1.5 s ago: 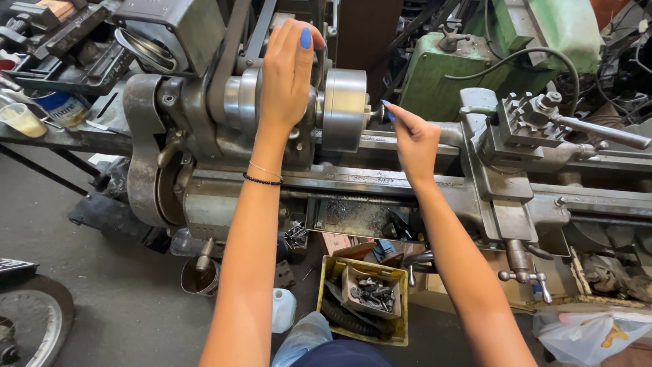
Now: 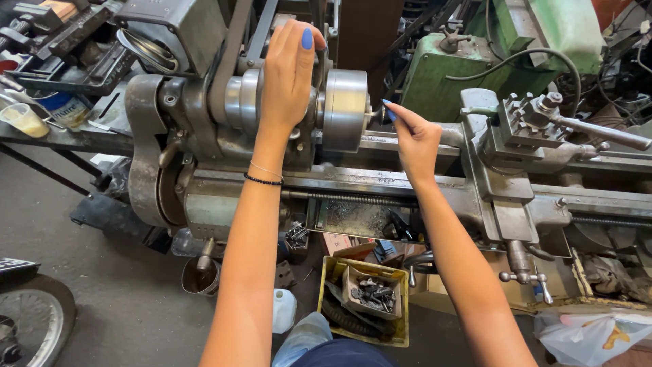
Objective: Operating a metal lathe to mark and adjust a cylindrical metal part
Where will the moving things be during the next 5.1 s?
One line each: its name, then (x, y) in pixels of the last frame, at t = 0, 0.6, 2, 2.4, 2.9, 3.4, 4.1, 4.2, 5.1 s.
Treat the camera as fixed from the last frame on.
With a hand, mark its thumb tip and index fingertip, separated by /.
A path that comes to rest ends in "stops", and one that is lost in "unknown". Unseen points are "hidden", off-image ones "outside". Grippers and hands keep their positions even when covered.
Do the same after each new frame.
small dark marking tool: (384, 112) (383, 113) (392, 112) (390, 113) (387, 139) (376, 146) hidden hidden hidden
black rotary switch handle: (148, 49) (148, 49) (148, 49) (133, 42) (117, 34) (122, 32) (155, 46) stops
left hand: (304, 37)/(323, 50) (303, 36)/(323, 50) (301, 40)/(307, 35) (152, 15)/(122, 27) (126, 25)/(109, 32) (126, 29)/(127, 36) (194, 115)/(171, 98) (212, 135)/(195, 120) (296, 167)/(306, 159)
right hand: (394, 117)/(389, 104) (395, 120)/(384, 108) (402, 119)/(393, 104) (404, 118)/(394, 106) (397, 143)/(388, 134) (385, 151)/(377, 140) (360, 222)/(352, 210) (360, 221)/(350, 203) (377, 175)/(374, 176)

